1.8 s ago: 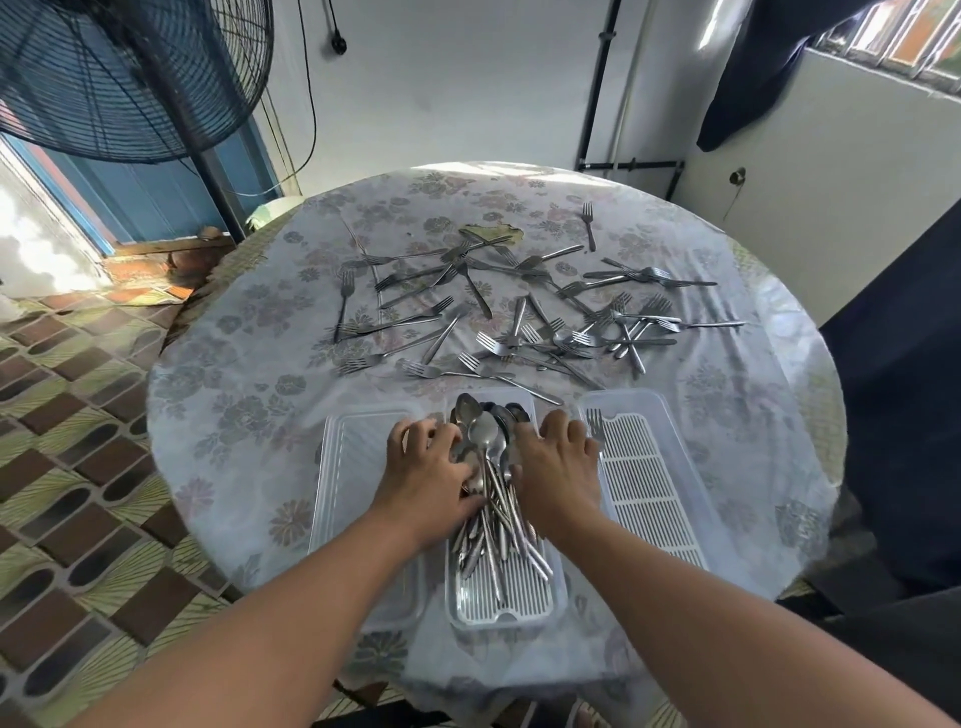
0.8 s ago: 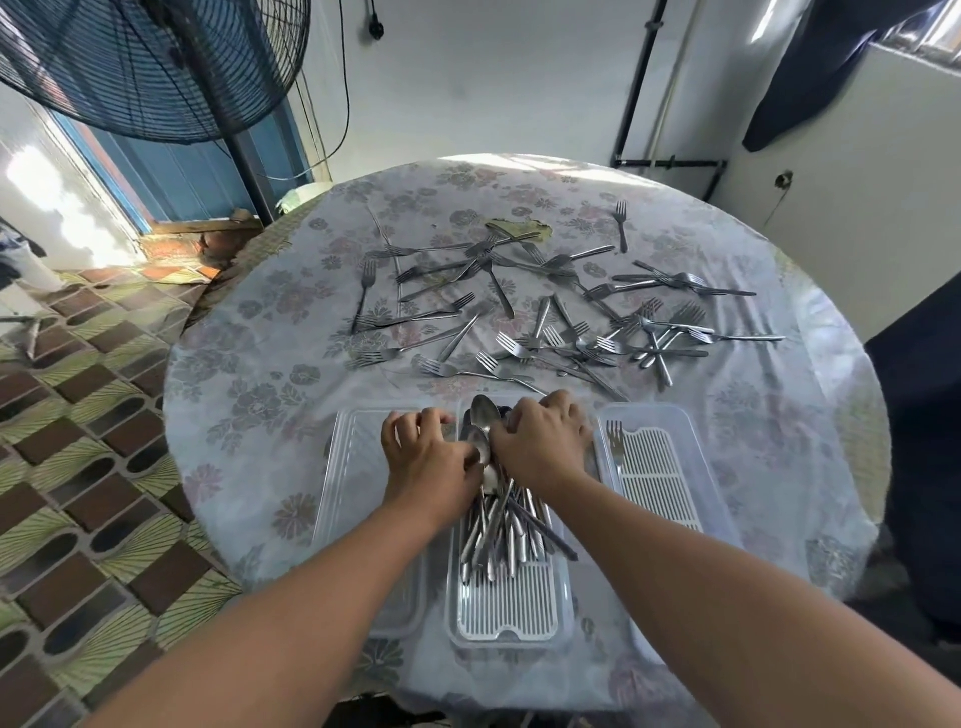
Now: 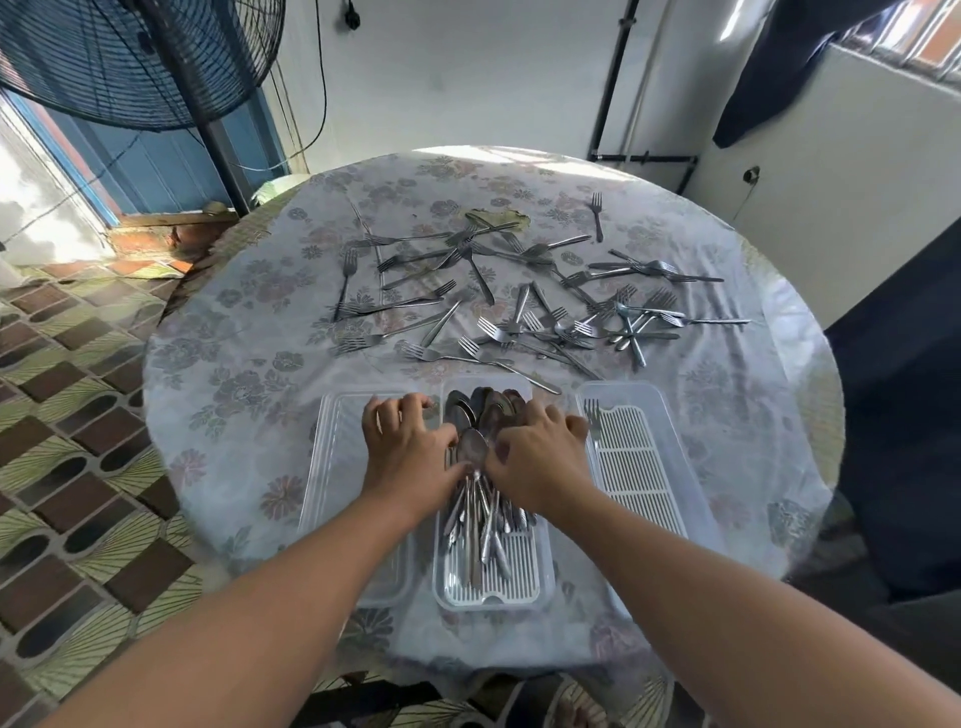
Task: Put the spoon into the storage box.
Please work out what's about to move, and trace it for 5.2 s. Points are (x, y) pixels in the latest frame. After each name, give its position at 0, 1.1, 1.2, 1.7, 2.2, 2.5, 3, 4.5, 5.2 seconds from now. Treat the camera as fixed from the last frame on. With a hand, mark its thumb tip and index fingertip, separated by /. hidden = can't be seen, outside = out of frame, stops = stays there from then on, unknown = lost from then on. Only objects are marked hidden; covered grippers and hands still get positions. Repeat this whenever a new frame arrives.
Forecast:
bunch of metal spoons: (480, 480) (485, 467) (484, 466) (489, 465) (488, 464) (490, 459) (488, 461) (485, 464) (477, 467)
left hand: (475, 461)/(451, 443) (493, 472)/(478, 448) (501, 482)/(476, 451) (504, 482)/(494, 449) (499, 485)/(490, 425) (506, 460)/(482, 396) (492, 450)/(480, 405) (493, 480)/(472, 452) (475, 474)/(458, 455)
right hand: (480, 449)/(502, 462) (502, 463)/(497, 423) (499, 458)/(501, 424) (494, 453)/(500, 408) (510, 452)/(504, 385) (502, 440)/(511, 394) (497, 437)/(514, 391) (492, 463)/(494, 429) (475, 477)/(466, 459)

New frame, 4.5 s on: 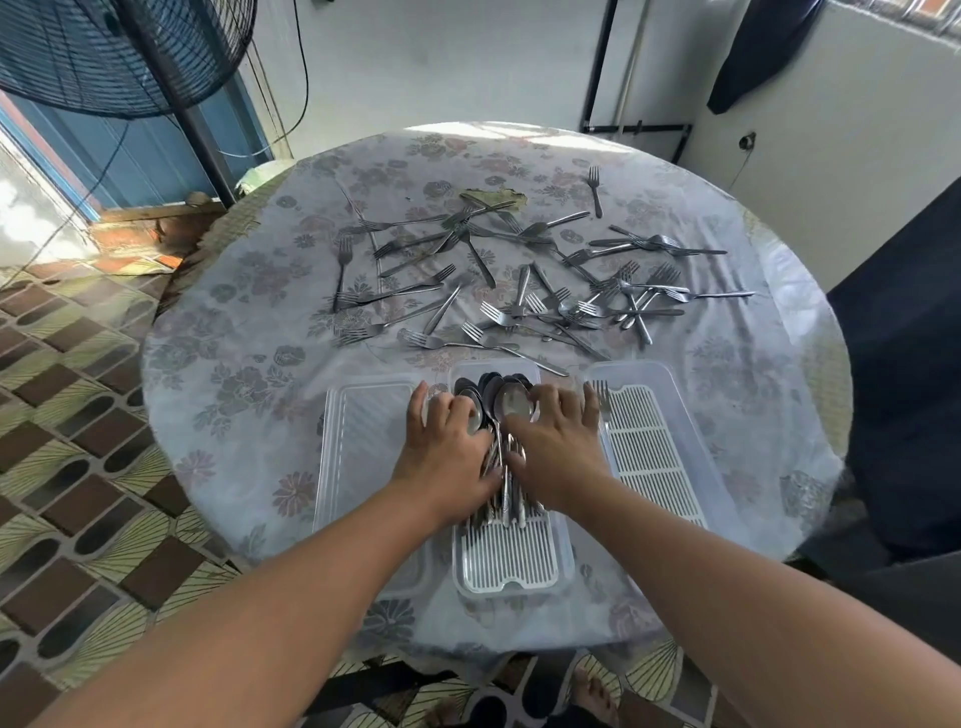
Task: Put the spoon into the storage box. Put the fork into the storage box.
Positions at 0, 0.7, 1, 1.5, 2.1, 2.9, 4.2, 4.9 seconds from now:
bunch of metal spoons: (497, 450) (490, 459) (487, 460) (491, 451) (504, 453) (630, 444) stops
left hand: (506, 466)/(482, 439) (488, 461)/(469, 443) (475, 477)/(459, 459) (495, 453)/(465, 431) (502, 453)/(484, 424) (525, 349)/(522, 359) (626, 329)/(618, 340) (633, 318)/(639, 316)
right hand: (504, 449)/(503, 415) (487, 464)/(477, 446) (491, 466)/(477, 448) (488, 445)/(504, 391) (528, 423)/(528, 376) (563, 352)/(560, 352) (659, 318)/(660, 321) (660, 328)/(650, 305)

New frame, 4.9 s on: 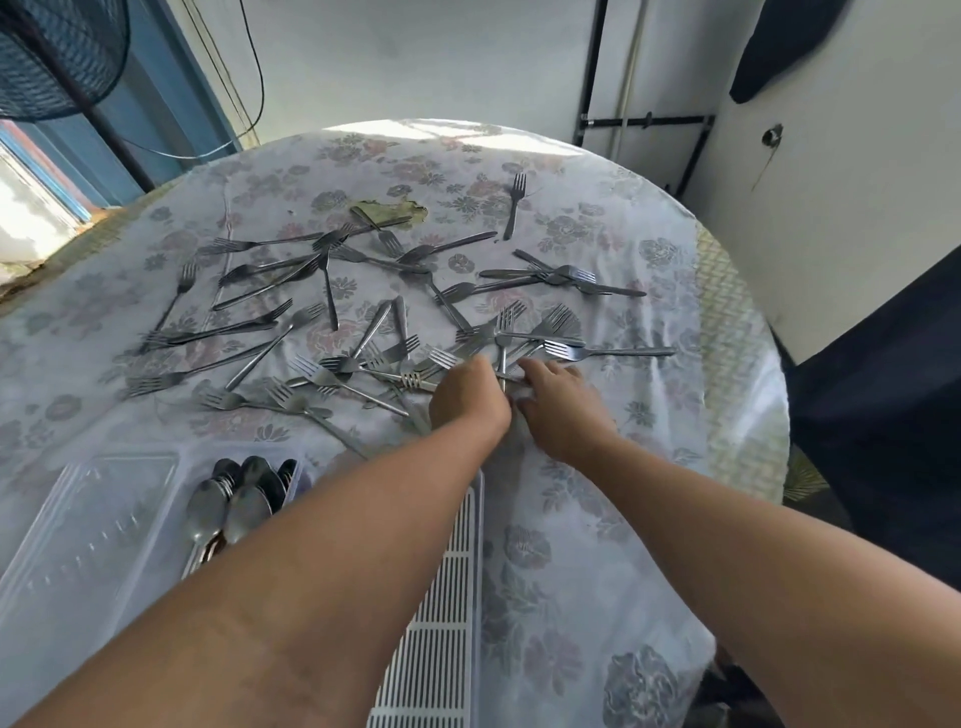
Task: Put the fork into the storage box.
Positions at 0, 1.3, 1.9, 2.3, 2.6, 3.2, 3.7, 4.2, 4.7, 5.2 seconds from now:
bunch of metal forks: (488, 372) (514, 372) (436, 400) (362, 466) (353, 551) (377, 571) (396, 579) (397, 575) (402, 570) (414, 575)
bunch of metal forks: (533, 348) (563, 361) (541, 391) (476, 452) (422, 534) (426, 561) (423, 563) (422, 579) (427, 575) (432, 581)
left hand: (485, 382)/(492, 381) (508, 395)/(499, 379) (431, 420)/(438, 422) (360, 499)/(381, 483) (364, 555)/(378, 582) (382, 572)/(368, 567) (391, 578)/(399, 527) (375, 590)/(404, 544) (392, 593)/(408, 528) (399, 617)/(412, 556)
right hand: (521, 397)/(521, 364) (565, 368)/(573, 379) (535, 378)/(520, 401) (458, 433)/(448, 450) (383, 500)/(382, 533) (408, 540)/(411, 565) (425, 571)/(425, 544) (409, 599)/(417, 564) (436, 585)/(433, 523) (430, 578)/(445, 505)

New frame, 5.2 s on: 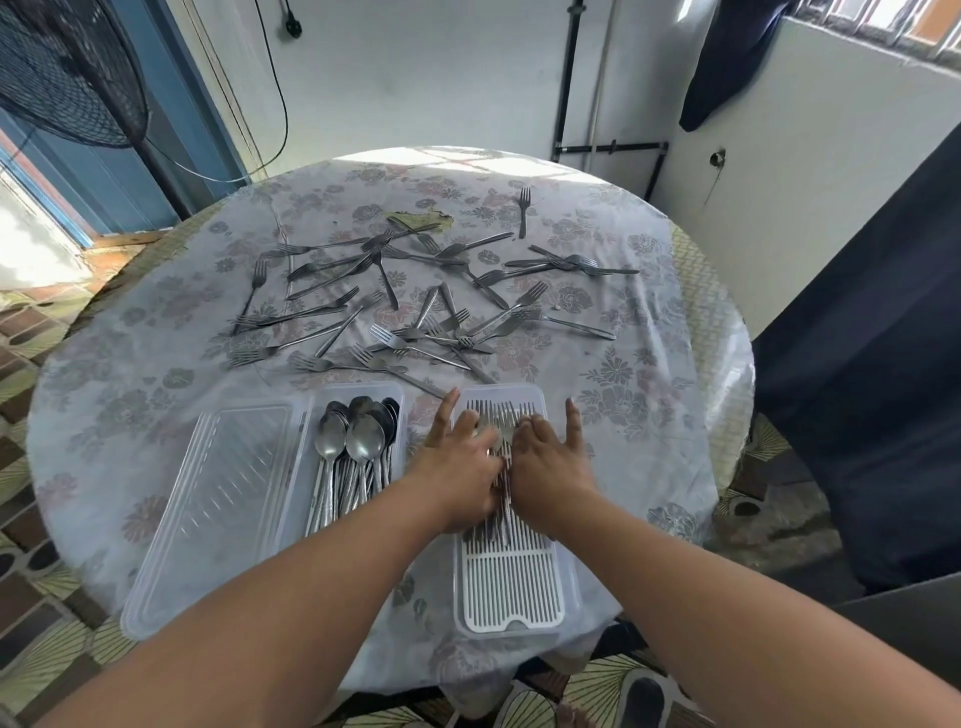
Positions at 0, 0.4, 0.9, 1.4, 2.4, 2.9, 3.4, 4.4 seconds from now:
bunch of metal forks: (417, 350) (417, 350) (417, 350) (417, 350) (417, 350) (427, 356) (427, 363) (428, 311)
bunch of metal forks: (571, 324) (571, 324) (571, 324) (571, 324) (561, 317) (525, 322) (524, 325) (495, 311)
left hand: (498, 489)/(495, 456) (494, 474)/(493, 445) (490, 491)/(498, 453) (505, 458)/(516, 429) (519, 336)/(517, 344) (447, 348)/(433, 370) (432, 346)/(424, 362) (423, 304)/(437, 304)
right hand: (512, 469)/(513, 422) (518, 464)/(508, 418) (513, 463)/(521, 413) (526, 440)/(531, 427) (571, 347)/(569, 323) (524, 320)/(527, 332) (506, 322)/(512, 334) (486, 247)/(498, 257)

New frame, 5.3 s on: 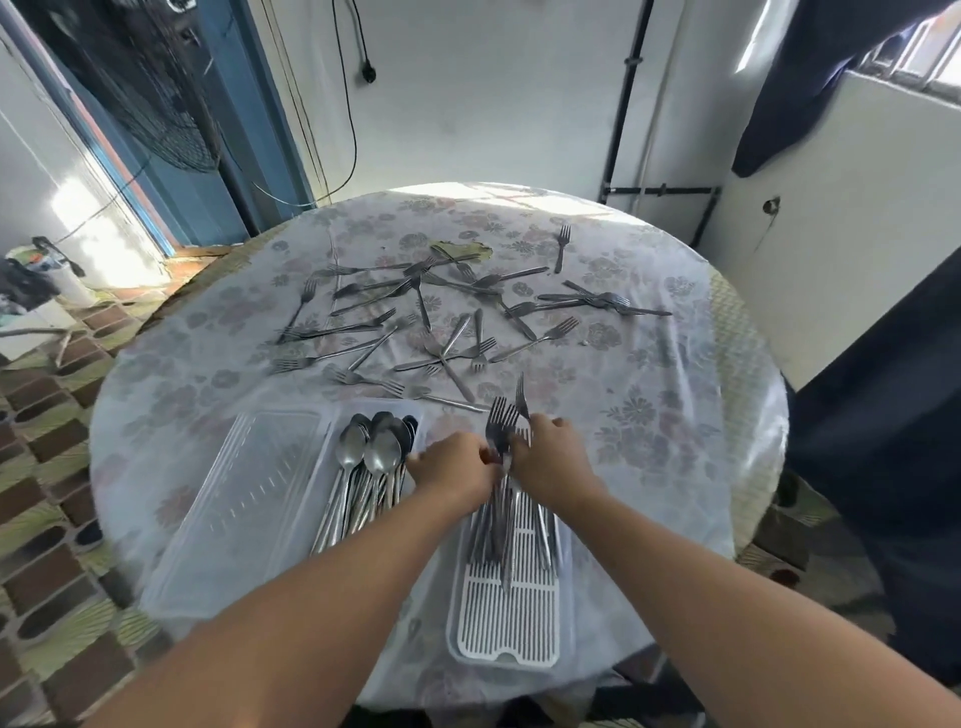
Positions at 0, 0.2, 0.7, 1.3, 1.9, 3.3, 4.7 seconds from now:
bunch of metal forks: (493, 473) (497, 487) (494, 508) (503, 503) (508, 500) (505, 500) (380, 387)
bunch of metal forks: (517, 458) (516, 474) (511, 528) (518, 514) (526, 508) (529, 508) (533, 484)
left hand: (504, 458)/(490, 471) (507, 460)/(492, 445) (495, 507)/(499, 465) (530, 541)/(520, 475) (525, 508)/(516, 484) (518, 488)/(523, 454) (475, 396)/(471, 392)
right hand: (515, 432)/(526, 435) (520, 464)/(534, 421) (507, 512)/(515, 477) (521, 486)/(545, 453) (517, 488)/(519, 453) (521, 476)/(523, 454) (490, 402)/(491, 388)

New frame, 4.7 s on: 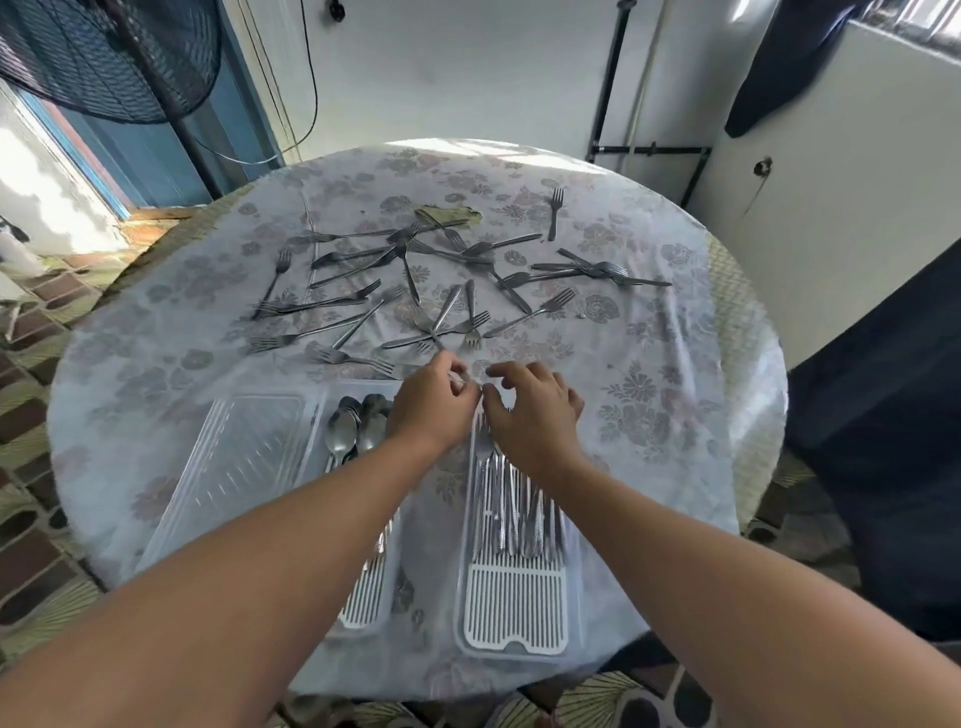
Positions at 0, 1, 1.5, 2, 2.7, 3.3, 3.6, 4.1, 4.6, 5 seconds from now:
bunch of metal forks: hidden (420, 374) (426, 341) (344, 334) (351, 317) (365, 317) (358, 316) (333, 327) (338, 319) (368, 308)
bunch of metal forks: (318, 303) (318, 303) (318, 303) (318, 303) (321, 304) (324, 310) (315, 298) (329, 310) (311, 319) (361, 287)
left hand: (472, 379)/(467, 375) (338, 363)/(355, 356) (346, 365)/(353, 356) (314, 317)/(314, 315) (302, 324)/(317, 328) (299, 337)/(313, 332) (298, 303)/(308, 296) (309, 309)/(304, 308) (295, 316)/(289, 316) (342, 297)/(349, 299)
right hand: (488, 385)/(488, 370) (431, 380)/(435, 367) (433, 348)/(433, 347) (331, 338)/(350, 347) (349, 321)/(343, 339) (360, 327)/(367, 335) (358, 305)/(361, 316) (337, 326)/(332, 329) (346, 314)/(341, 321) (373, 301)/(370, 305)

